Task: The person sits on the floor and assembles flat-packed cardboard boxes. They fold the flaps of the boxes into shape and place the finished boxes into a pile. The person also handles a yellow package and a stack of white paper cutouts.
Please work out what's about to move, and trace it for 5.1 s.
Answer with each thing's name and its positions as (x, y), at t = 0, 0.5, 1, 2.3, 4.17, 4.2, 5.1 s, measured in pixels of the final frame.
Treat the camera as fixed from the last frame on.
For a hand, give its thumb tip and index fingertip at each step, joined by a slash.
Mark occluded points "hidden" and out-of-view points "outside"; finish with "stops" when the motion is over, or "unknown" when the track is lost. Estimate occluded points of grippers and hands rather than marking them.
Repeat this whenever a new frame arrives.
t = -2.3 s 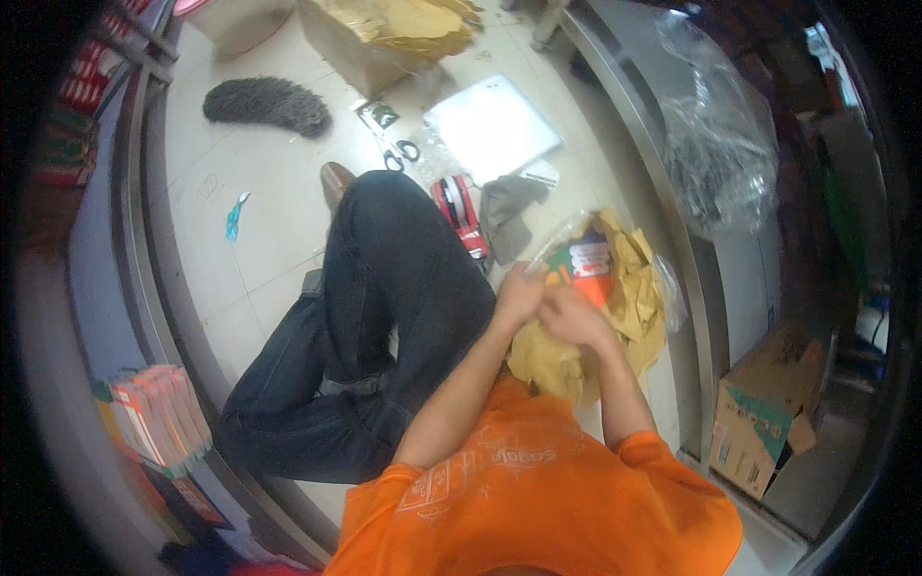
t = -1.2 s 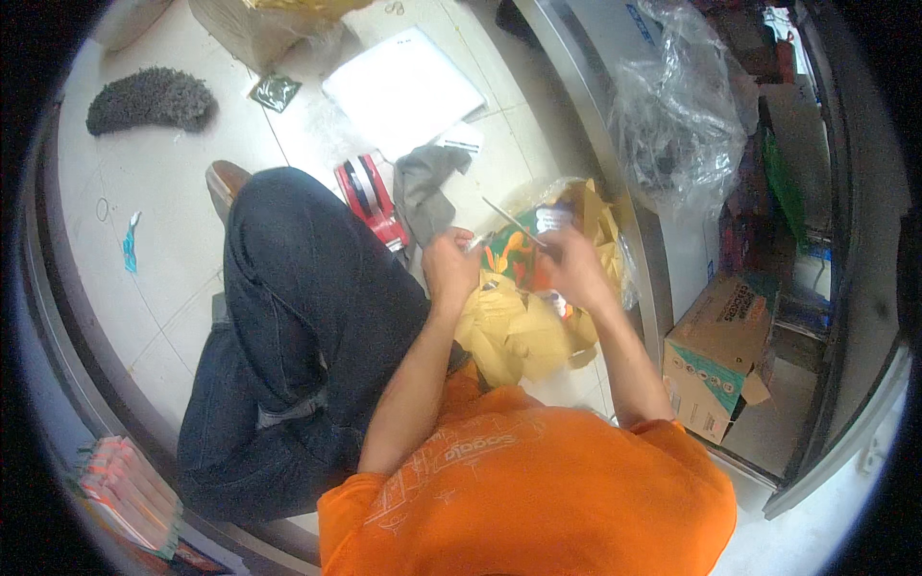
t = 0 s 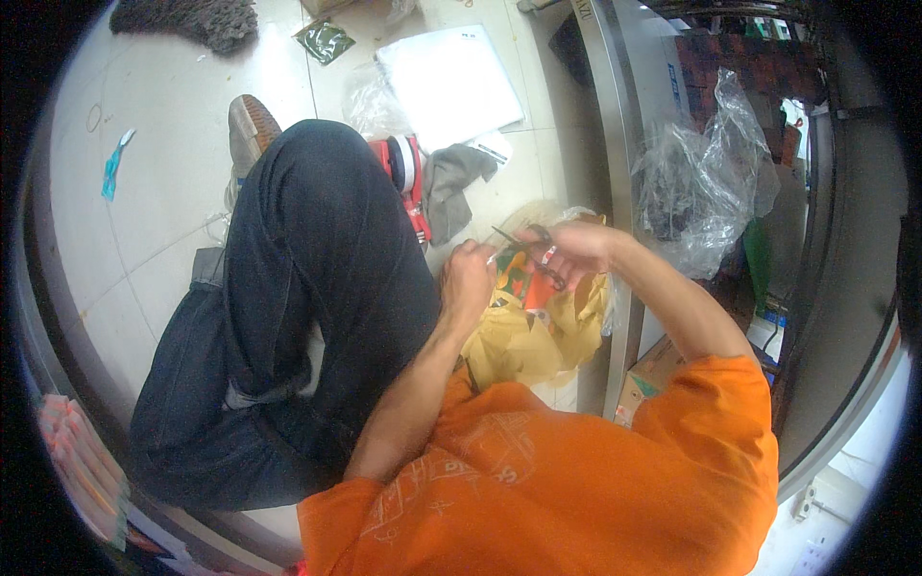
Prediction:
black-handled scissors: (533, 251) (528, 259) (533, 251) (508, 155) stops
yellow paper package wrapping: (540, 317) (548, 314) (539, 309) (535, 298) (544, 292) (543, 291) (545, 300)
stack of colorful printed box cutouts: (527, 282) (527, 282) (527, 282) (528, 261) (527, 254) (526, 254) (536, 268)
left hand: (490, 262)/(491, 251) (507, 286)/(512, 272) (472, 257)/(468, 250) (449, 243)/(436, 237) (464, 252)/(463, 246) (464, 251)/(464, 246) (476, 259)/(463, 240)
right hand: (519, 235)/(536, 271) (516, 249)/(525, 277) (524, 244)/(540, 276) (493, 243)/(494, 220) (497, 264)/(475, 239) (497, 263)/(474, 238) (520, 287)/(497, 264)

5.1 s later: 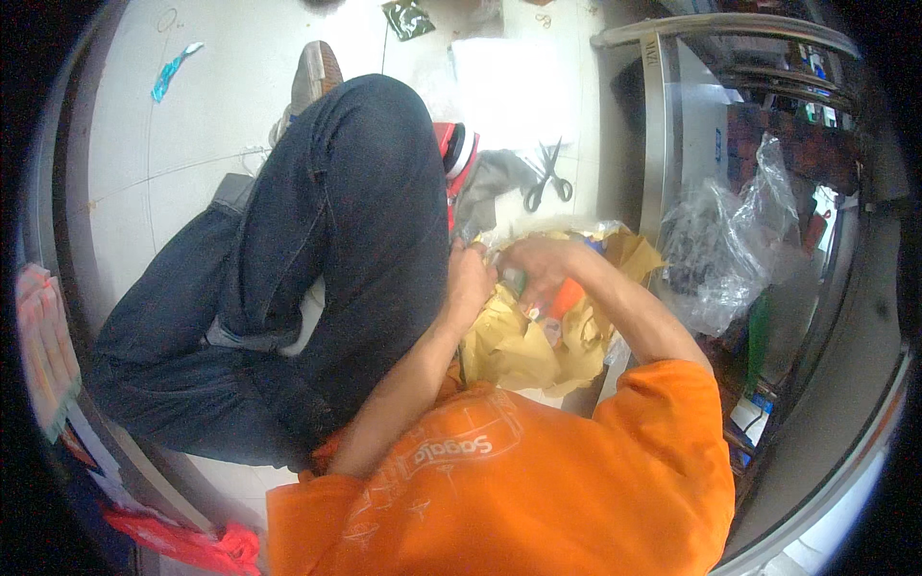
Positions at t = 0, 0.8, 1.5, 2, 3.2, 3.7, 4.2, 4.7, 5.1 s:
yellow paper package wrapping: (550, 324) (606, 317) stops
stack of colorful printed box cutouts: (550, 288) (669, 380) (136, 121) (136, 118) (357, 312) (339, 315) (320, 236) (133, 130) (150, 125)
left hand: (492, 269)/(484, 247) (323, 529)/(320, 159) (115, 177)/(89, 150) (117, 179)/(103, 161) (300, 381)/(291, 330) (291, 392)/(284, 329) (276, 349)/(246, 258) (112, 187)/(99, 167) (131, 181)/(121, 163)
right hand: (530, 305)/(512, 278) (854, 454)/(868, 307) (171, 97)/(186, 41) (191, 104)/(196, 60) (494, 149)/(494, 154) (431, 202)/(462, 182) (419, 219)/(451, 135) (178, 94)/(180, 54) (199, 96)/(205, 65)

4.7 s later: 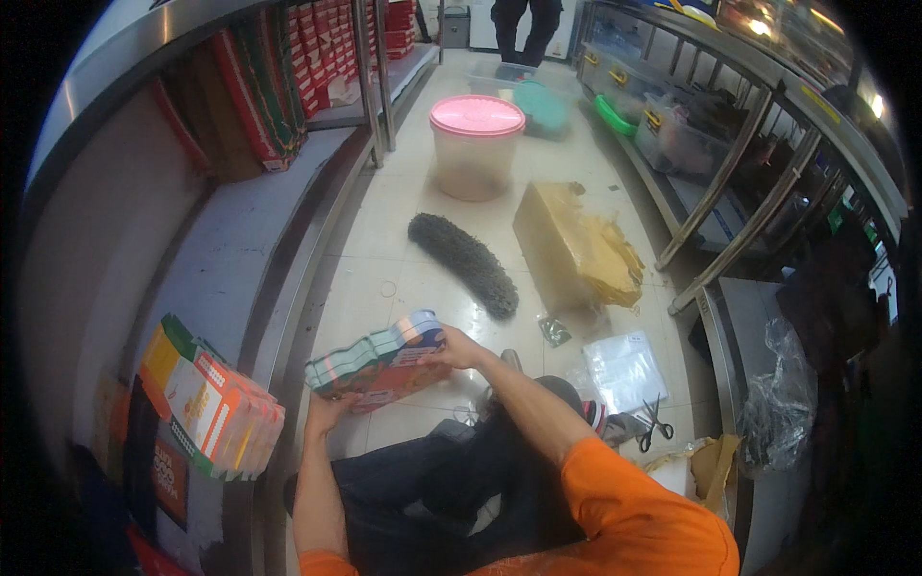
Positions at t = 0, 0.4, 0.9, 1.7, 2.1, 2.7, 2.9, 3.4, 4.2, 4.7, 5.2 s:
stack of colorful printed box cutouts: (380, 364) (388, 366) (377, 358) (519, 469) (519, 473) (514, 473) (509, 476) (512, 480) (510, 410) (522, 421) (533, 425)
red tape dispenser: (595, 419) hidden hidden (598, 422) (587, 401) (572, 372) (567, 343) (570, 349) (581, 346) stops
left hand: (354, 390)/(343, 370) (365, 393)/(354, 377) (361, 394)/(344, 371) (479, 512)/(472, 480) (481, 515)/(476, 481) (473, 516)/(466, 483) (470, 518)/(461, 482) (470, 520)/(462, 485) (456, 437)/(465, 431) (493, 472)/(486, 449) (500, 465)/(494, 444)
right hand: (419, 358)/(417, 331) (430, 364)/(431, 344) (433, 364)/(431, 335) (584, 438)/(603, 425) (590, 447)/(598, 440) (568, 397)/(582, 385) (560, 366)/(581, 355) (581, 359)/(573, 364) (636, 453)/(631, 461) (592, 425)/(621, 400) (677, 419)/(677, 412)

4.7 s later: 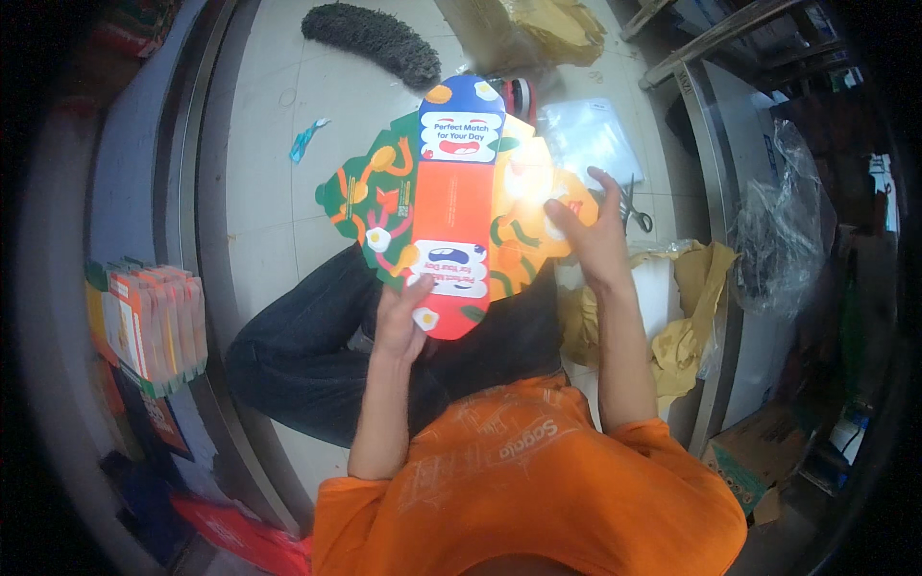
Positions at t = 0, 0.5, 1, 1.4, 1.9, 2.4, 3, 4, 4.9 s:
stack of colorful printed box cutouts: (454, 204) (469, 208) (468, 212) (470, 211) (472, 212) (473, 216) (505, 216) (457, 265) (447, 280)
left hand: (428, 279)/(418, 247) (431, 269)/(424, 240) (436, 274)/(424, 247) (435, 273)/(429, 248) (424, 262)/(443, 244) (433, 276)/(438, 254) (494, 424)/(505, 401) (367, 303)/(377, 278) (411, 351)/(404, 313)
right hand: (549, 206)/(589, 174) (667, 211)/(666, 201) (523, 349)/(517, 362) (514, 344)/(510, 357) (519, 359)/(511, 353) (496, 301)/(502, 289) (592, 233)/(588, 209) (586, 106)/(592, 107) (526, 124)/(516, 129)

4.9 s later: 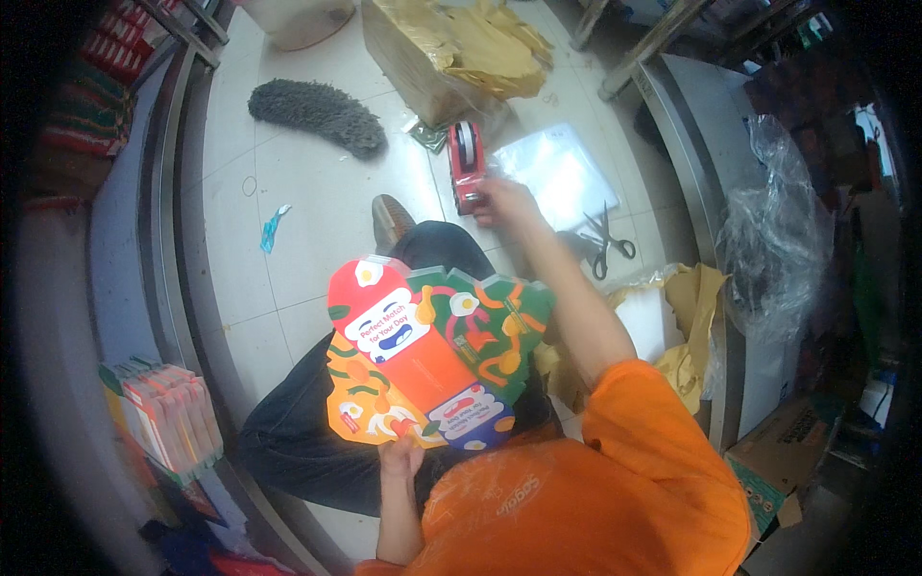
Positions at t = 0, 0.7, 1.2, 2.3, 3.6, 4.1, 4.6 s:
stack of colorful printed box cutouts: (429, 363) (418, 296) (415, 306) (413, 299) (158, 277) (145, 301) (145, 301)
stack of white cardboard cutouts: (643, 320) (643, 320) (643, 320) (643, 320) (643, 320) (643, 320) (623, 347)
left hand: (406, 437)/(396, 399) (395, 377)/(388, 344) (395, 369)/(384, 339) (377, 362)/(386, 333) (331, 425)/(320, 398) outside outside
right hand: (481, 182)/(473, 188) (601, 303)/(588, 320) (516, 398)/(518, 414) (488, 372)/(483, 365) (191, 313)/(209, 295) (557, 312)/(555, 308) (637, 291)/(652, 286)

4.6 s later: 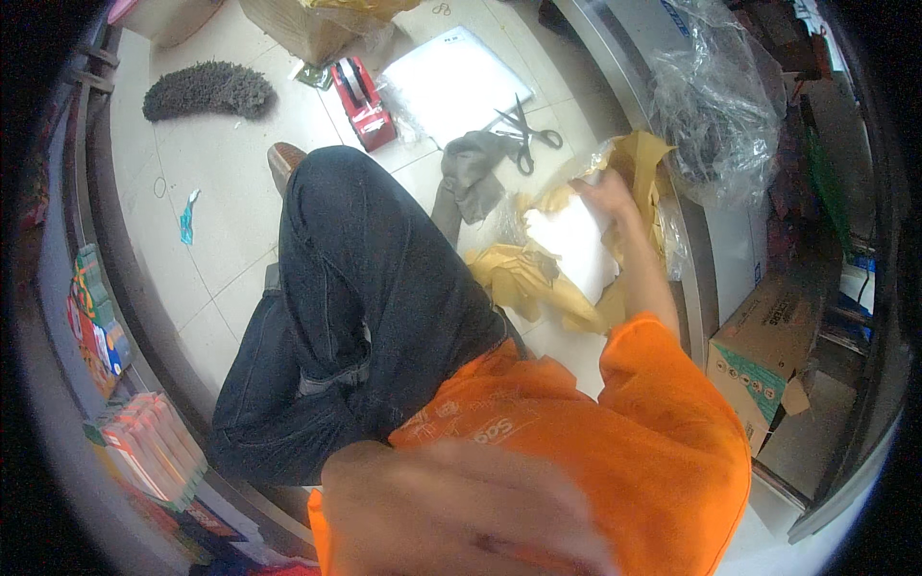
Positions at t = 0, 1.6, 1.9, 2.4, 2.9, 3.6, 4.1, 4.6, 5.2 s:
yellow paper package wrapping: (583, 252) (515, 278) (454, 253) (367, 275) (237, 66) outside stops
stack of white cardboard cutouts: (573, 242) (678, 275) (632, 169) (585, 12) hidden (98, 310) (177, 283) (176, 266) (162, 285)
left hand: outside (517, 195)/(531, 184) (300, 231)/(302, 104) (265, 293)/(255, 246) (97, 68)/(136, 37) (132, 320)/(110, 307) (189, 306)/(168, 302) (194, 298)/(175, 296) (184, 306)/(155, 308)
right hand: (575, 178)/(594, 173) (730, 320)/(737, 182) (769, 193)/(739, 107) (829, 132)/(787, 78) unknown

